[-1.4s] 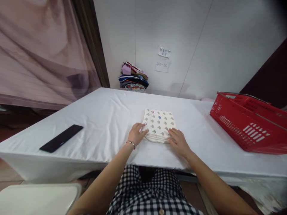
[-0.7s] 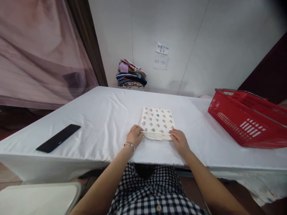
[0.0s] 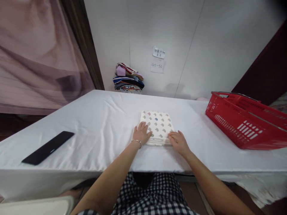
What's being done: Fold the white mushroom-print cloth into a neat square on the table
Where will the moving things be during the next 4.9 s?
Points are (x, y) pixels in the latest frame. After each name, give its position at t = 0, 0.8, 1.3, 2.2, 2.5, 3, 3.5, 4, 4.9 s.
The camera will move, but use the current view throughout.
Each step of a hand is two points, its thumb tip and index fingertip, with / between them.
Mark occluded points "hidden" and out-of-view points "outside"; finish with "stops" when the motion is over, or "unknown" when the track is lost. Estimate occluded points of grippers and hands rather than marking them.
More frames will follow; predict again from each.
white mushroom-print cloth: (156, 127) (157, 128) (156, 128) (158, 128) (157, 127) (150, 126) (149, 126) (147, 126) (157, 127)
left hand: (151, 132)/(148, 126) (154, 126)/(150, 120) (151, 126)/(149, 121) (151, 133)/(146, 125) (161, 148)/(160, 134) (133, 133)/(141, 128) (136, 132)/(137, 131) (136, 131)/(136, 132) (146, 128)/(142, 133)
right hand: (170, 137)/(167, 137) (162, 126)/(162, 121) (163, 126)/(162, 121) (171, 133)/(170, 131) (172, 134)/(170, 132) (160, 140)/(159, 137) (168, 123)/(171, 121) (162, 119)/(163, 117) (174, 118)/(173, 124)

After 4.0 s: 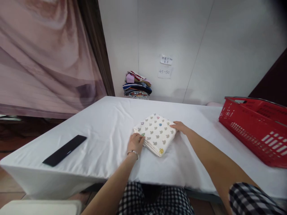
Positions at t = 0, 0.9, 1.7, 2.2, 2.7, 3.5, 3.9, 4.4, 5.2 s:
white mushroom-print cloth: (155, 133) (165, 134) stops
left hand: (144, 137)/(144, 139) (154, 135)/(150, 139) (150, 138)/(147, 141) (149, 133)/(147, 134) (148, 127)/(146, 130) (157, 143)/(154, 149) (155, 146)/(152, 152) (150, 139)/(149, 142) (150, 130)/(147, 125)
right hand: (171, 125)/(172, 123) (184, 125)/(182, 131) (183, 128)/(182, 130) (183, 129)/(182, 130) stops

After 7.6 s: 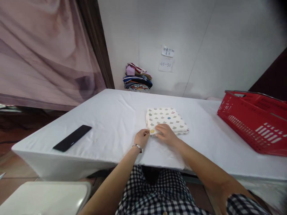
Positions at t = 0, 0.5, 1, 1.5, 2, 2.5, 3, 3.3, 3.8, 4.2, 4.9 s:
left hand: (148, 134)/(150, 132) (147, 133)/(148, 133) (152, 136)/(150, 137) (153, 136)/(152, 137) (150, 136)/(150, 138) (148, 136)/(148, 138) (150, 135)/(149, 135) (146, 133)/(148, 131) (150, 130)/(152, 128) (152, 130)/(153, 128) (155, 132)/(152, 129)
right hand: (156, 134)/(154, 129) (156, 131)/(153, 128) (157, 132)/(153, 127) (157, 131)/(154, 126) (157, 133)/(153, 129) (156, 134)/(152, 130) (155, 134)/(151, 131) (154, 136)/(150, 132) (169, 134)/(166, 128) (184, 133)/(184, 126) (185, 131)/(183, 124)

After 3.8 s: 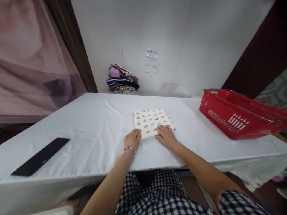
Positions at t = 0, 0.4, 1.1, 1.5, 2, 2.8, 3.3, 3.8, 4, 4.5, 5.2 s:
left hand: (139, 133)/(142, 131) (142, 133)/(142, 131) (144, 135)/(142, 132) (144, 135)/(141, 132) (144, 136)/(141, 132) (138, 112)/(136, 113) (138, 111)/(135, 107) (142, 115)/(140, 113) (138, 116)/(133, 114) (141, 119)/(138, 115) (142, 122)/(141, 119)
right hand: (158, 135)/(156, 130) (173, 131)/(172, 125) (174, 130)/(171, 124) (167, 125)/(161, 118) (142, 122)/(142, 117) (142, 122)/(142, 117) (142, 122)/(141, 117) (142, 122)/(142, 116) (142, 122)/(141, 117) (142, 121)/(142, 117) (157, 122)/(155, 118)

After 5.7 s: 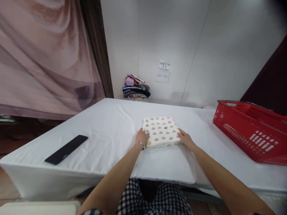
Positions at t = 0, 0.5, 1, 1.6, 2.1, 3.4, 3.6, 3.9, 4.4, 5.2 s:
white mushroom-print cloth: (161, 131) (173, 134) stops
left hand: (148, 134)/(144, 130) (172, 151)/(169, 146) (153, 127)/(153, 128) (152, 139)/(155, 137) (155, 139)/(156, 138) (153, 137)/(155, 137) (155, 138)/(156, 138) (154, 138)/(155, 139) (153, 138)/(153, 140) (152, 138)/(153, 139)
right hand: (178, 133)/(178, 129) (189, 121)/(191, 118) (184, 132)/(191, 128) (181, 131)/(182, 124) (159, 142)/(158, 134) (159, 138)/(158, 136) (159, 139)/(157, 136) (158, 140)/(157, 133) (157, 140)/(155, 134) (159, 138)/(156, 135)

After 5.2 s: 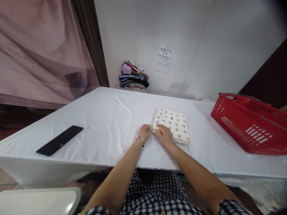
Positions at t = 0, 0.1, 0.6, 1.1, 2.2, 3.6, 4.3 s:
left hand: (151, 130)/(151, 130) (151, 130)/(151, 130) (153, 128)/(153, 131) (151, 131)/(151, 128) (153, 128)/(151, 127) (152, 128)/(150, 126) (165, 128)/(164, 125)
right hand: (158, 130)/(155, 126) (159, 129)/(156, 126) (158, 129)/(155, 126) (156, 132)/(154, 126) (156, 138)/(151, 132) (155, 130)/(155, 123) (156, 139)/(154, 128)

